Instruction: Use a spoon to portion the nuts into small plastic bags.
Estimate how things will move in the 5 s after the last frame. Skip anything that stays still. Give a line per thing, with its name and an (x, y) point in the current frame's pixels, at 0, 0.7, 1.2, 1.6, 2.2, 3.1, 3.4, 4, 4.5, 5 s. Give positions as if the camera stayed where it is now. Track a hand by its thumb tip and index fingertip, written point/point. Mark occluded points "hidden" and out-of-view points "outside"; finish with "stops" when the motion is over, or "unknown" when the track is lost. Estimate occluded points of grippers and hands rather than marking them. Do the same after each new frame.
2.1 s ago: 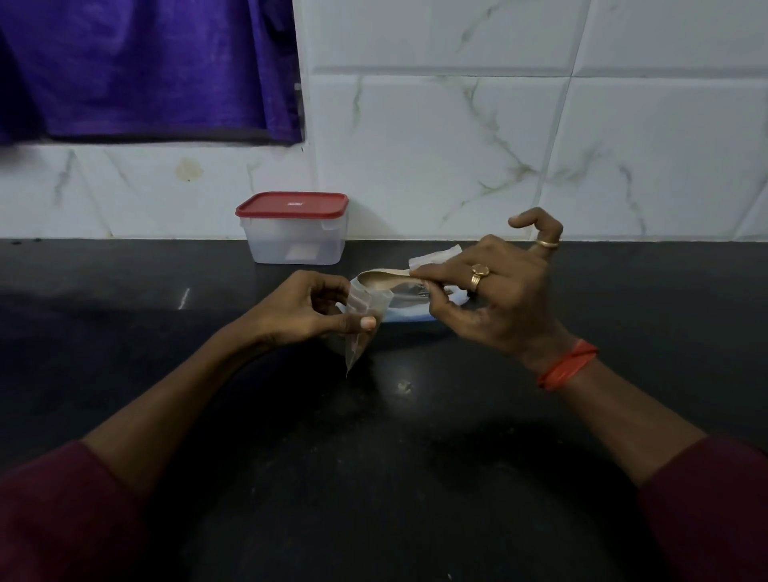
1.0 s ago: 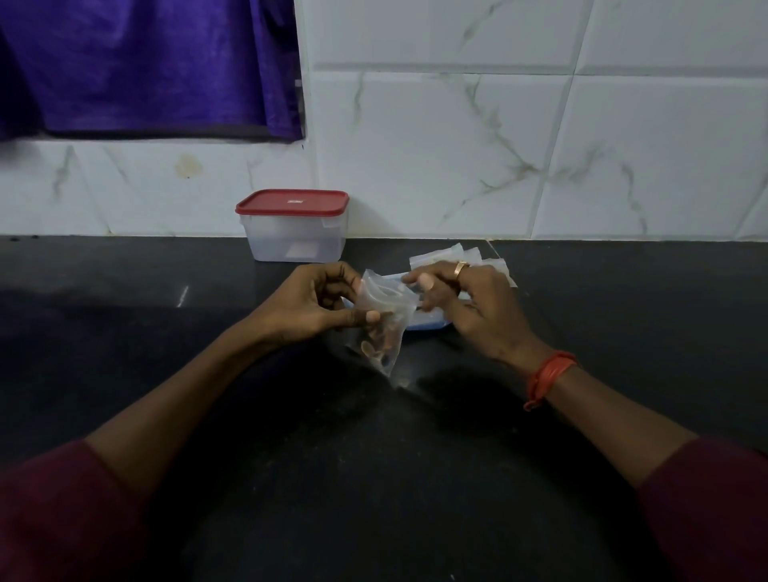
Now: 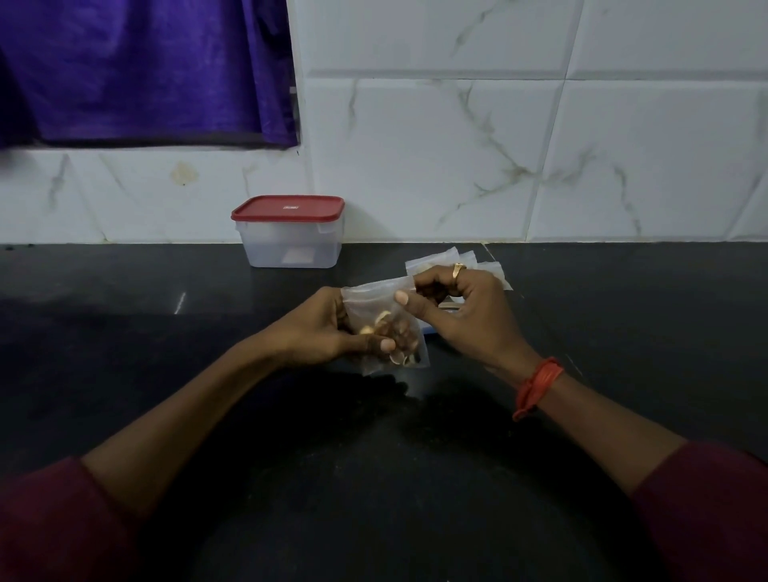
small clear bag of nuts: (388, 325) (397, 331) (396, 333) (381, 315) (396, 331) (393, 301) (411, 265) (411, 260) (405, 268) (405, 268)
large zip bag with blue seal: (428, 328) (428, 328) (428, 328) (428, 328) (428, 328) (428, 328) (428, 328) (389, 312) (387, 312) (384, 316)
left hand: (385, 343)/(394, 318) (385, 295)/(388, 288) (383, 293)/(384, 292) (368, 281)/(368, 283) (383, 296)/(383, 296) (359, 274)/(366, 263) (343, 264)/(346, 245) (347, 303)/(348, 289) (343, 303)/(344, 291) (342, 306)/(343, 293)
right hand: (398, 294)/(405, 285) (399, 297)/(404, 287) (401, 297)/(403, 293) (407, 295)/(411, 291) (394, 303)/(397, 283) (412, 312)/(414, 297) (425, 281)/(429, 269) (419, 264)/(429, 266) (428, 252)/(429, 255) (433, 319)/(434, 304)

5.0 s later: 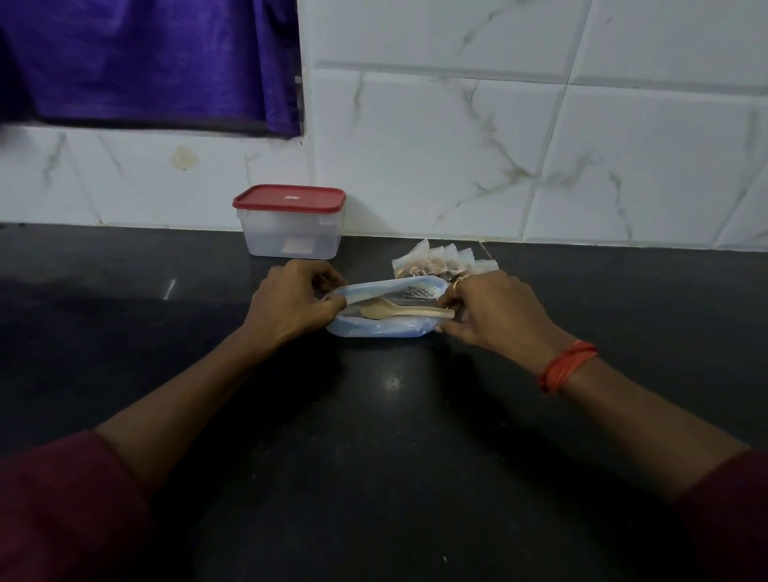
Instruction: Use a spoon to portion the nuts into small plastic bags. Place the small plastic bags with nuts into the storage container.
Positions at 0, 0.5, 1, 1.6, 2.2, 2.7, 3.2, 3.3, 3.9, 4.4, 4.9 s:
small wooden spoon: (406, 310) (405, 311) (411, 245) (368, 225) (345, 240) stops
large zip bag with blue seal: (388, 307) (384, 308) (379, 317) (370, 326) (361, 323) (357, 323) (369, 318) (369, 319) (391, 304) (393, 300) (385, 294)
left hand: (343, 297)/(344, 284) (342, 299)/(343, 286) (332, 291)/(333, 285) (324, 306)/(326, 307) (325, 314)/(323, 311) (323, 313)/(323, 313) (326, 307)/(324, 308) (325, 305)/(324, 307) (328, 297)/(343, 298) (348, 311)/(352, 303) (317, 277)/(318, 276)
right hand: (432, 313)/(433, 299) (434, 319)/(440, 312) (451, 231)/(458, 229) (373, 221)/(379, 222) (339, 256)/(350, 250) (338, 259)/(349, 252) (394, 254)/(400, 260) (416, 263)/(424, 282) (441, 293)/(436, 299) (431, 294)/(427, 284) (445, 299)/(437, 287)

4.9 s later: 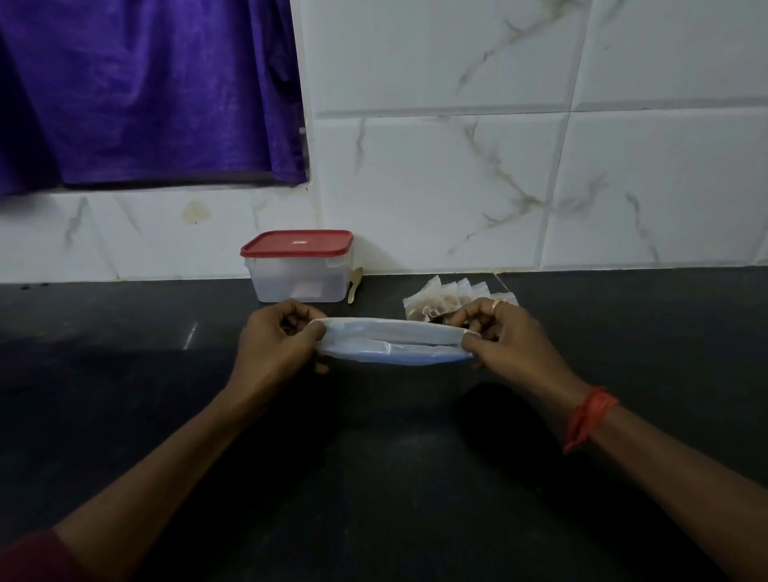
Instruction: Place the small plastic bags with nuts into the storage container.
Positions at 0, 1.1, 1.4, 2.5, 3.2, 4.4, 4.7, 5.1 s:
large zip bag with blue seal: (394, 341) (406, 360) (413, 346) (404, 309) (391, 322) (395, 373) (400, 376) (397, 361)
left hand: (322, 325)/(324, 323) (369, 346)/(351, 360) (355, 325)/(363, 344) (346, 307)/(355, 304) (321, 318)/(307, 315) (364, 348)/(356, 329) (384, 370)/(372, 345) (358, 355)/(350, 347)
right hand: (460, 341)/(450, 328) (463, 309)/(448, 338) (487, 291)/(468, 323) (469, 302)/(454, 302) (451, 329)/(458, 319) (442, 378)/(429, 356) (437, 379)/(432, 356) (449, 357)/(442, 349)

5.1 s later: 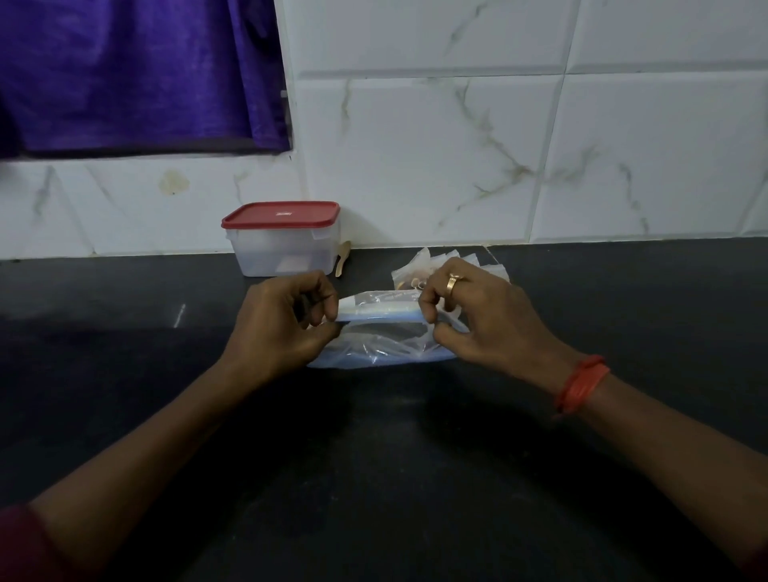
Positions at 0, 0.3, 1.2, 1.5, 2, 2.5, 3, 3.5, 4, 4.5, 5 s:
large zip bag with blue seal: (384, 330) (383, 333) (387, 339) (388, 334) (390, 333) (388, 314) (393, 294) (385, 300) (386, 309) (381, 314) (382, 339)
left hand: (344, 325)/(335, 316) (365, 337)/(359, 303) (385, 360)/(360, 338) (379, 343)/(357, 328) (369, 321)/(329, 341) (329, 282)/(328, 299) (321, 287)/(330, 276) (320, 287)/(335, 287) (317, 301)/(302, 296) (331, 291)/(326, 293) (358, 337)/(373, 320)
right hand: (437, 325)/(430, 317) (400, 336)/(406, 314) (395, 342)/(402, 326) (399, 327)/(400, 322) (400, 320)/(429, 314) (450, 262)/(433, 293) (470, 278)/(440, 268) (458, 275)/(440, 267) (459, 299)/(460, 289) (446, 300)/(426, 300) (408, 308)/(388, 312)

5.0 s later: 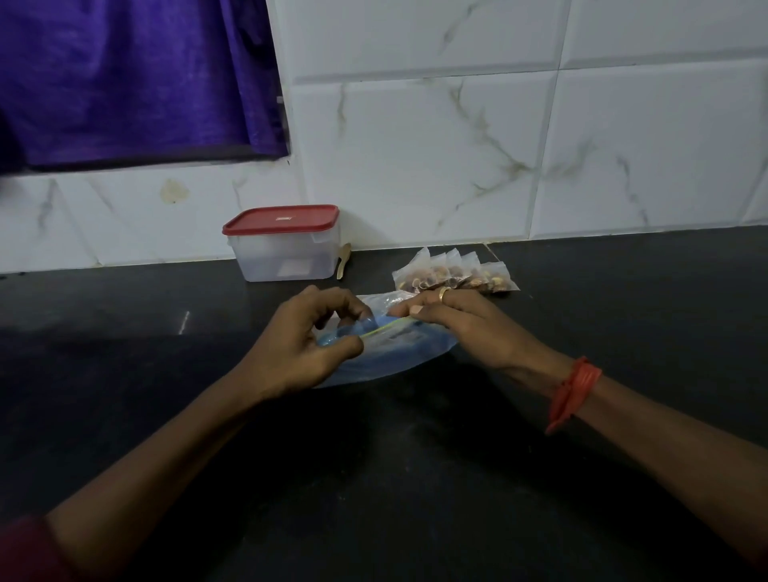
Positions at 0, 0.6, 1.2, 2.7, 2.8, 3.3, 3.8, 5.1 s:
large zip bag with blue seal: (384, 340) (379, 327) (379, 318) (386, 306) (389, 308) (390, 311) (396, 304) (383, 314)
left hand: (360, 338)/(375, 321) (349, 320)/(361, 327) (335, 298)/(317, 312) (320, 304)/(315, 281) (324, 306)/(317, 285) (321, 307)/(311, 304) (323, 307)/(319, 297) (323, 312)/(323, 298)
right hand: (409, 308)/(389, 313) (400, 334)/(420, 332) (456, 288)/(461, 321) (455, 284)/(449, 284) (454, 283)/(450, 287) (455, 286)/(457, 284) (468, 275)/(460, 280) (441, 301)/(442, 281)

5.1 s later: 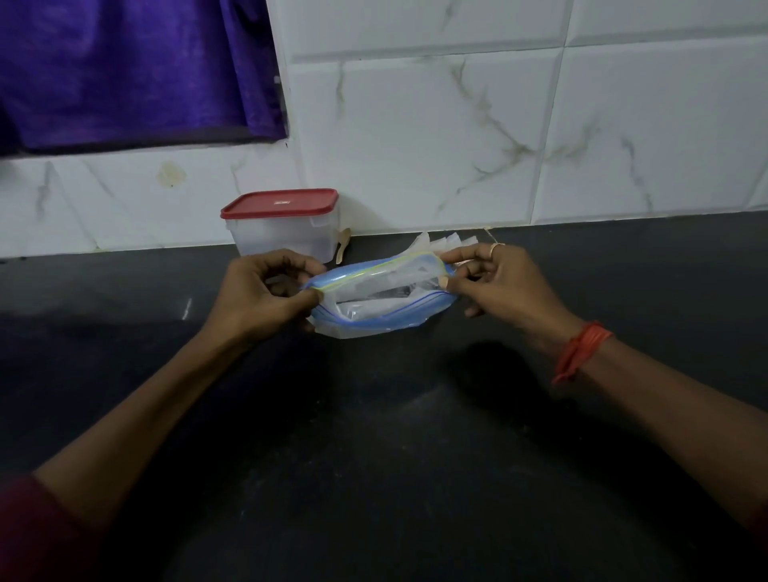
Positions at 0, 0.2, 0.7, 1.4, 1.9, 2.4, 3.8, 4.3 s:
large zip bag with blue seal: (382, 296) (383, 299) (376, 290) (381, 288) (380, 302) (397, 349) (413, 361) (389, 331)
left hand: (321, 295)/(321, 280) (318, 299)/(322, 291) (302, 280)/(311, 274) (313, 281)/(312, 276) (302, 244)/(328, 268) (335, 276)/(352, 287) (334, 271)/(333, 257) (313, 260)/(308, 263)
right hand: (440, 284)/(441, 264) (434, 287)/(439, 266) (444, 282)/(438, 267) (447, 276)/(442, 270) (467, 277)/(453, 281) (449, 274)/(436, 272) (442, 273)/(441, 258) (467, 257)/(470, 251)

